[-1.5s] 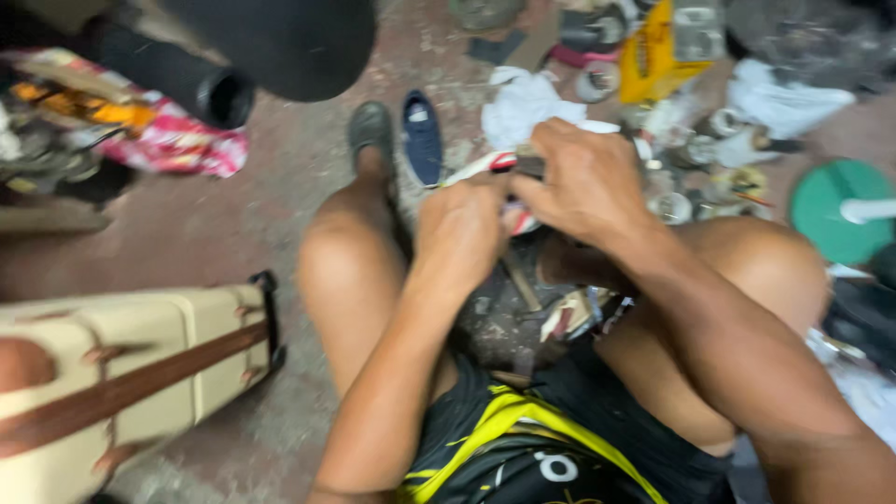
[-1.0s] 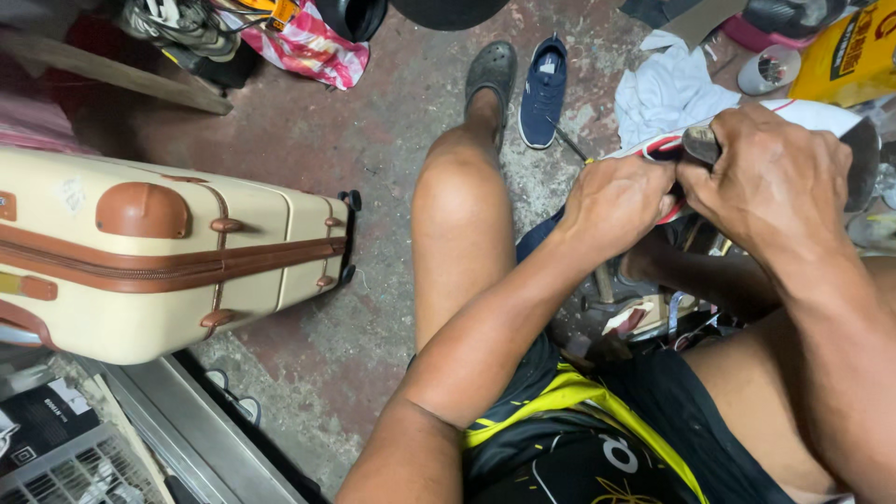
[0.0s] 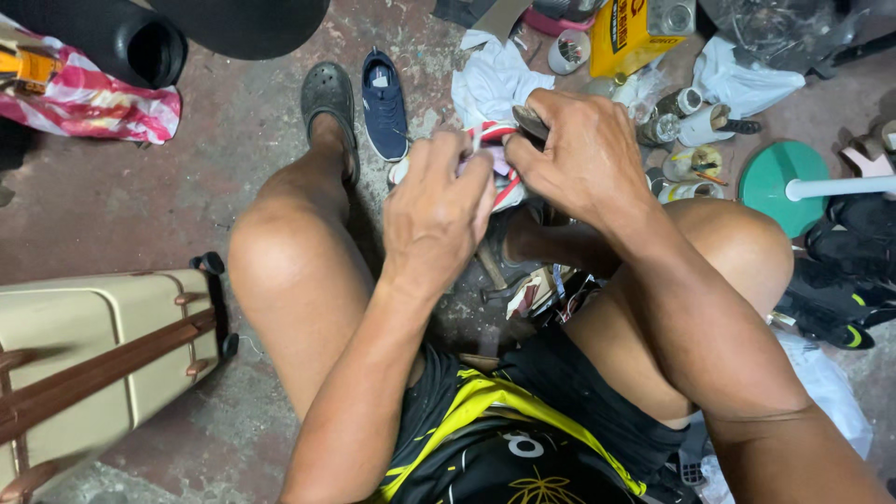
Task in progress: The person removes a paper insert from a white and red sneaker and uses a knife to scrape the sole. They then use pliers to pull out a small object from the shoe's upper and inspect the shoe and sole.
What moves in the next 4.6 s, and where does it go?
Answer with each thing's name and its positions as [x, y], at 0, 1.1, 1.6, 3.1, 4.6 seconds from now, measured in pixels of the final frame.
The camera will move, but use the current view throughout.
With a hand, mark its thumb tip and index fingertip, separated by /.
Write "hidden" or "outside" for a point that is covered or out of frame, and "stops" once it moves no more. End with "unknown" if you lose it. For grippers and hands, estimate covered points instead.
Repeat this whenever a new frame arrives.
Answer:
white and red sneaker: [493, 151] [483, 87] [472, 72] [428, 99] [426, 98]
pink paper slip: [493, 161] [497, 158] [529, 159] [510, 156] [507, 159]
curved cobbler's knife: [532, 123] [575, 97] [608, 95] [586, 116] [580, 113]
left hand: [487, 174]/[479, 166] [449, 210]/[459, 190] [530, 235]/[526, 220] [526, 228]/[500, 204] [537, 218]/[511, 179]
right hand: [514, 136]/[543, 128] [544, 107]/[556, 97] [563, 96]/[576, 108] [534, 107]/[540, 111] [529, 105]/[541, 109]

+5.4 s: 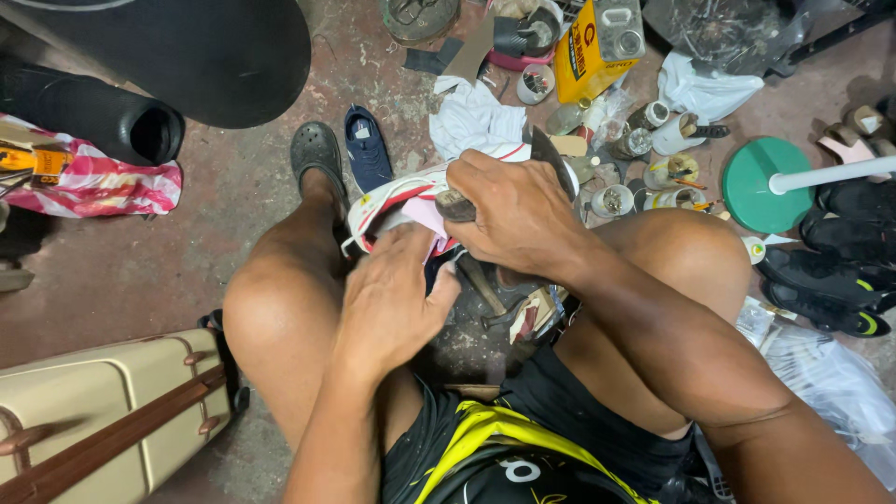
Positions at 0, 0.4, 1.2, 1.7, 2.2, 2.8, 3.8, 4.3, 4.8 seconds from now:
white and red sneaker: [437, 185] [420, 185] [427, 189] [391, 150] [245, 118] [216, 217] [306, 164] [296, 137] [319, 132]
pink paper slip: [426, 221] [421, 215] hidden hidden hidden hidden hidden hidden [609, 306]
curved cobbler's knife: [456, 207] [448, 203] [448, 199] [620, 140] [526, 200] [428, 243] [431, 215] [414, 196] [437, 159]
left hand: [442, 267]/[430, 227] [426, 231]/[409, 227] [464, 259]/[442, 221] [344, 198]/[352, 173] [237, 211]/[257, 169] [216, 304]/[256, 238] [380, 257]/[345, 213] [306, 232]/[293, 215] [629, 312]/[631, 299]
right hand: [447, 220]/[463, 192] [443, 224]/[454, 191] [450, 219]/[463, 184] [561, 124]/[578, 85] [473, 206]/[480, 173] [394, 272]/[373, 236] [407, 278]/[401, 221] [374, 252]/[392, 227] [367, 141]/[378, 168]

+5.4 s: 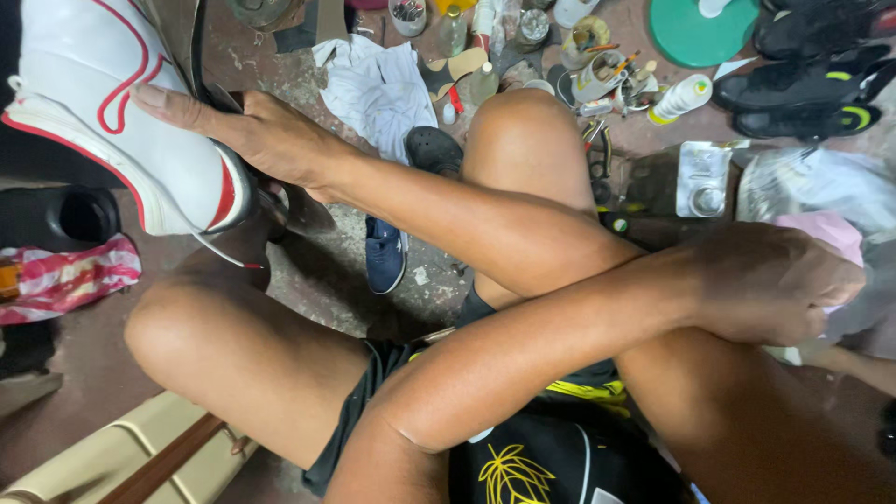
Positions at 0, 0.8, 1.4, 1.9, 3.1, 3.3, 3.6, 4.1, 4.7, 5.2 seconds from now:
white and red sneaker: [119, 91] [118, 63] [107, 114] [234, 195] [296, 165] [298, 179] [305, 188] [289, 200] [299, 199] [301, 209]
curved cobbler's knife: [217, 95] [240, 36] [223, 126] [579, 92] [496, 199] [527, 169] [517, 169] [467, 194] [425, 218] [425, 222]
left hand: [816, 329]/[822, 307] [795, 301]/[760, 276] [267, 226]/[66, 181] [320, 305]/[246, 233] [373, 267]/[382, 263] [329, 209]/[275, 213] [321, 219]/[283, 228] [293, 292]/[270, 267] [293, 261]/[282, 258] [333, 278]/[316, 303]
right hand: [157, 120]/[176, 161] [165, 46]/[143, 29] [148, 168]/[177, 113] outside [515, 143]/[472, 203] [548, 124]/[512, 186] [523, 139]/[497, 189] [460, 194]/[447, 236] [408, 232]/[402, 272] [407, 247]/[395, 278]

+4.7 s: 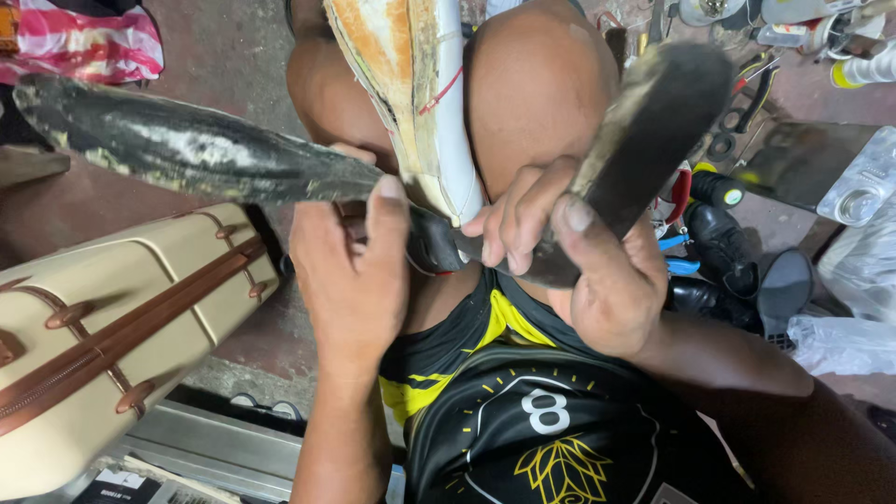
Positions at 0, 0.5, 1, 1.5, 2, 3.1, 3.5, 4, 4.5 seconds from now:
white and red sneaker: [417, 98] [412, 109] [417, 116] [433, 120] [432, 119] [426, 116] [416, 107] [413, 120] [420, 115]
curved cobbler's knife: [602, 196] [594, 198] [617, 264] [572, 239] [575, 250] [535, 246] [577, 244] [550, 211] [524, 216]
left hand: [384, 179]/[368, 168] [424, 212]/[392, 231] [405, 263]/[376, 310] [424, 267]/[385, 312] [425, 269]/[393, 318] [459, 220]/[407, 246] [420, 248]/[392, 300] [424, 277]/[430, 311] [433, 268]/[433, 299]
right hand: [574, 210]/[535, 254] [557, 225]/[520, 256] [578, 290]/[545, 300] [541, 267]/[518, 287] [538, 280]/[523, 284] [519, 275]/[504, 301] [546, 271]/[522, 289] [522, 243]/[498, 256] [500, 239]/[482, 262]

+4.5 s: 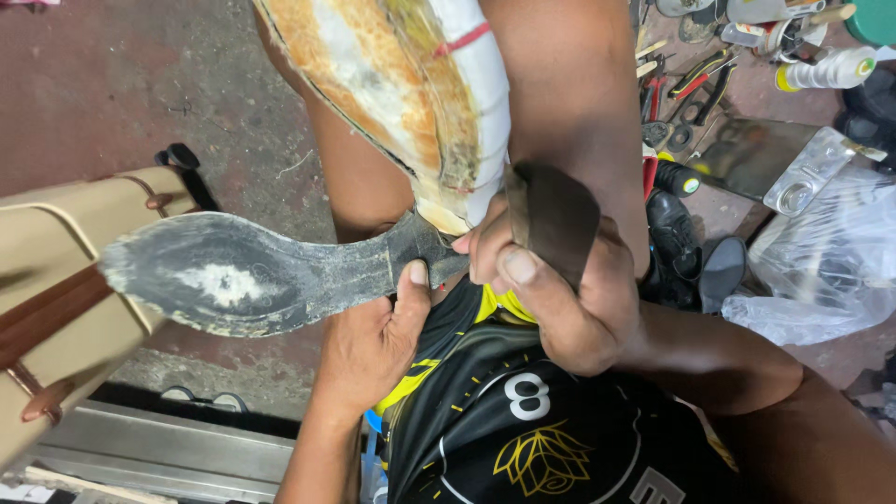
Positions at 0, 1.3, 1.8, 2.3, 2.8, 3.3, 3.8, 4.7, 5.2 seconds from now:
white and red sneaker: [413, 98] [466, 84] [467, 87] [458, 99] [462, 89] [417, 85] [422, 85] [533, 110] [517, 106]
curved cobbler's knife: [543, 231] [569, 248] [571, 226] [574, 229] [537, 221] [634, 237] [585, 247] [527, 298] [498, 255]
left hand: [420, 271]/[415, 302] [416, 261]/[427, 234] [412, 262]/[426, 225] [416, 278]/[433, 239] [419, 281]/[433, 239] [391, 308]/[402, 262] [401, 252]/[368, 197] [408, 280]/[378, 247] [404, 279]/[379, 239]
right hand: [518, 257]/[490, 277] [512, 252]/[476, 244] [519, 238]/[479, 231] [517, 238]/[476, 255] [481, 234]/[488, 246] [573, 259]/[510, 257] [525, 253]/[506, 262] [448, 284]/[430, 273] [444, 258]/[437, 246]

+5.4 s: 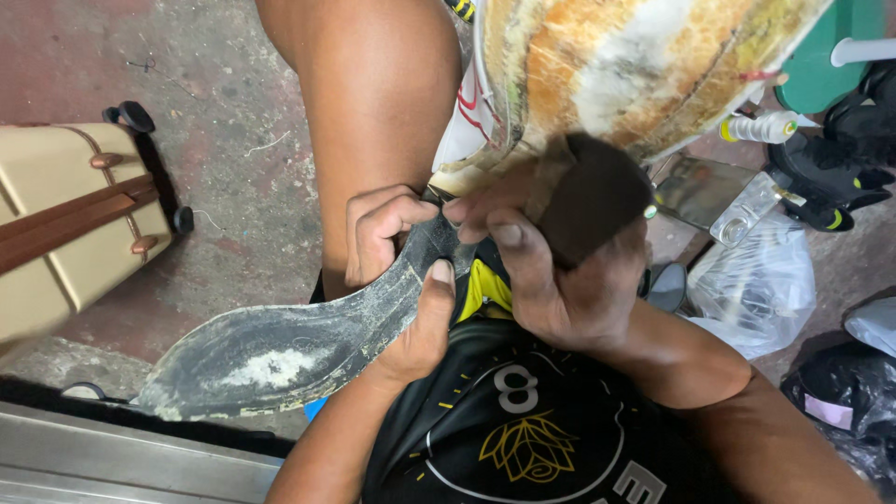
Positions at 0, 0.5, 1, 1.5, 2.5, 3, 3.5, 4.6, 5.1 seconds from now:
white and red sneaker: [588, 84] [616, 80] [640, 78] [638, 82] [662, 20] [441, 111] [452, 89] [524, 83] [518, 77]
curved cobbler's knife: [574, 203] [697, 179] [665, 209] [710, 174] [765, 213] [894, 251] [603, 172] [650, 137] [650, 144]
left hand: [442, 263]/[421, 215] [428, 297]/[408, 242] [420, 294]/[402, 239] [397, 305]/[388, 260] [465, 223]/[434, 166] outside/[400, 24] outside/[378, 5] [552, 169]/[502, 32] [555, 178]/[503, 41]
right hand: [504, 205]/[484, 211] [628, 195]/[559, 199] [617, 224]/[547, 197] [680, 187]/[582, 192] [770, 186]/[679, 199] [891, 247]/[776, 234] [510, 230]/[542, 164] [569, 177]/[572, 152] [571, 169]/[572, 162]

